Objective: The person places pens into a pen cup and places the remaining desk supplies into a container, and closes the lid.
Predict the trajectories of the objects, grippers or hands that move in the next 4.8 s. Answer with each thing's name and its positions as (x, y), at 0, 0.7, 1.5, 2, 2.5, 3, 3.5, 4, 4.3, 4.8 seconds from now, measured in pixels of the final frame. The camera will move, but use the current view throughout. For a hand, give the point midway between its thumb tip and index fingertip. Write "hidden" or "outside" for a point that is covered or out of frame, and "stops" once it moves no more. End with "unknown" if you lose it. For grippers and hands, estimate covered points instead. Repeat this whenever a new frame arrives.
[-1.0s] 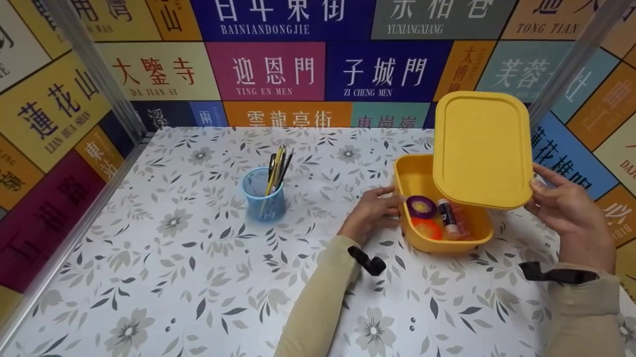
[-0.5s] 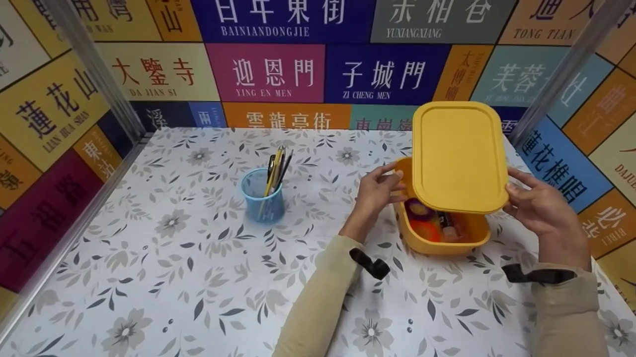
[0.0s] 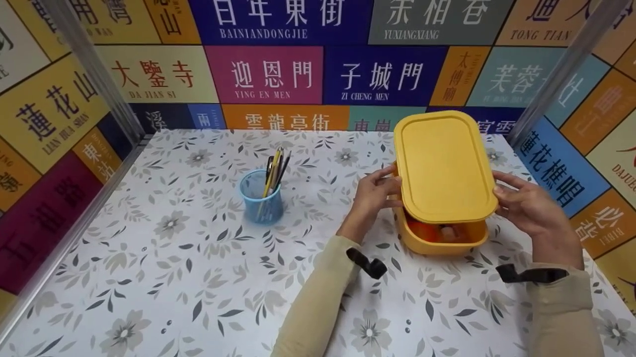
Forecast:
yellow plastic container lid: (445, 167) (445, 179) (441, 193) (438, 199) stops
left hand: (404, 167) (408, 179) (407, 188) (407, 192) (405, 198) (404, 185) (407, 185) (407, 186) (406, 186) (401, 183)

